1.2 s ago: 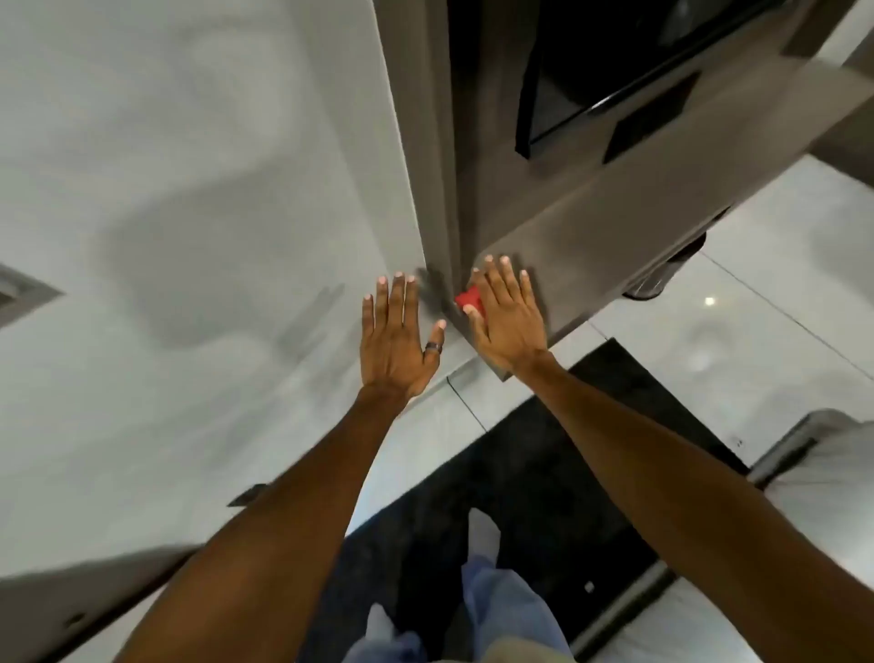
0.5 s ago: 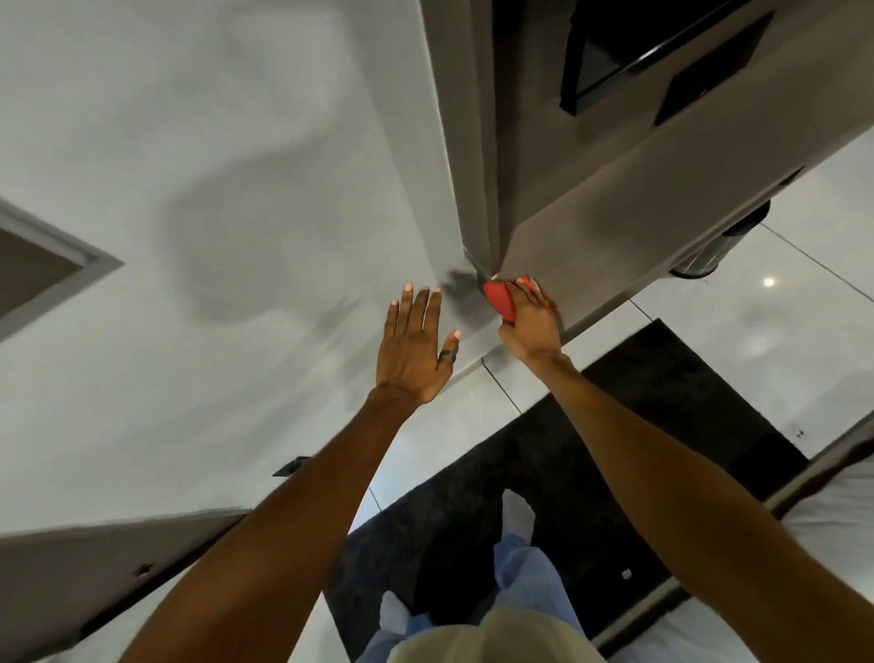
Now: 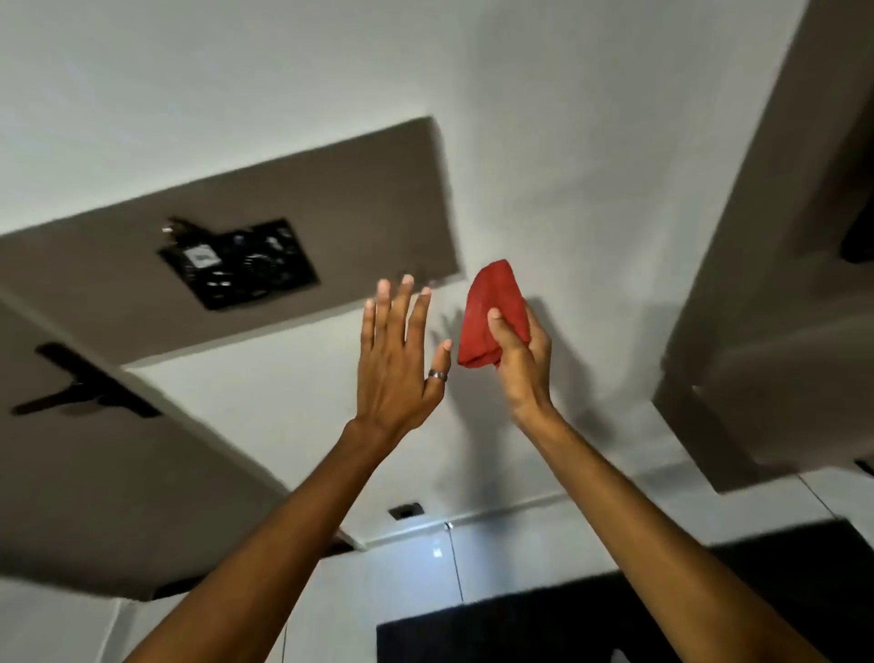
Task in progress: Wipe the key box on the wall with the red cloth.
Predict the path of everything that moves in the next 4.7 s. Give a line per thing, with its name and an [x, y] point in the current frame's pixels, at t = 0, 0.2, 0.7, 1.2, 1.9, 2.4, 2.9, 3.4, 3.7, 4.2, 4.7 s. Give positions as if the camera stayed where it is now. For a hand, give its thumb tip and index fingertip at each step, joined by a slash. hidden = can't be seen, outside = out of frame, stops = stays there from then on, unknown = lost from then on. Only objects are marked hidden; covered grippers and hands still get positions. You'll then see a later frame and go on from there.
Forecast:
red cloth: [492, 312] [340, 254] [261, 252] [258, 257] [250, 235] [257, 245] [274, 242] [283, 217] [248, 232] [245, 229] [199, 284]
left hand: [442, 336]/[418, 287] [257, 290]/[210, 244] [150, 293]/[101, 252] [147, 264]/[91, 220] [154, 264]/[93, 221] stops
right hand: [489, 311]/[493, 290] [333, 278]/[357, 221] [236, 280]/[236, 225] [229, 267]/[230, 224] [228, 250]/[215, 204] [234, 264]/[231, 218] [247, 242]/[247, 198] [256, 210]/[259, 165] [218, 250]/[202, 205] [220, 241]/[214, 199] [184, 296]/[170, 256]

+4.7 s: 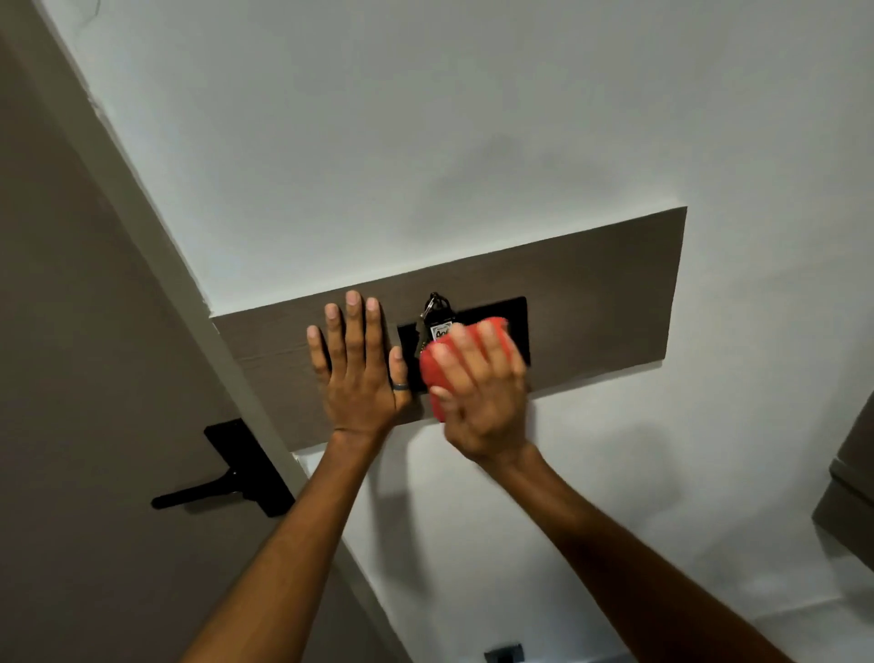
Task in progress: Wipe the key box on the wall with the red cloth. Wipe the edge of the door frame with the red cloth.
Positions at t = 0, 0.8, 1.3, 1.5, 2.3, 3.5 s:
red cloth: [464, 360] [444, 362] [450, 366] [477, 353] [502, 327] outside
left hand: [389, 344]/[358, 301] [388, 348]/[360, 304] [386, 346]/[357, 303] [388, 347]/[358, 303] [389, 346]/[363, 300] outside/[852, 474]
right hand: [439, 372]/[445, 330] [415, 382]/[416, 343] [420, 378]/[427, 343] [458, 349]/[472, 312] [488, 331]/[490, 297] outside

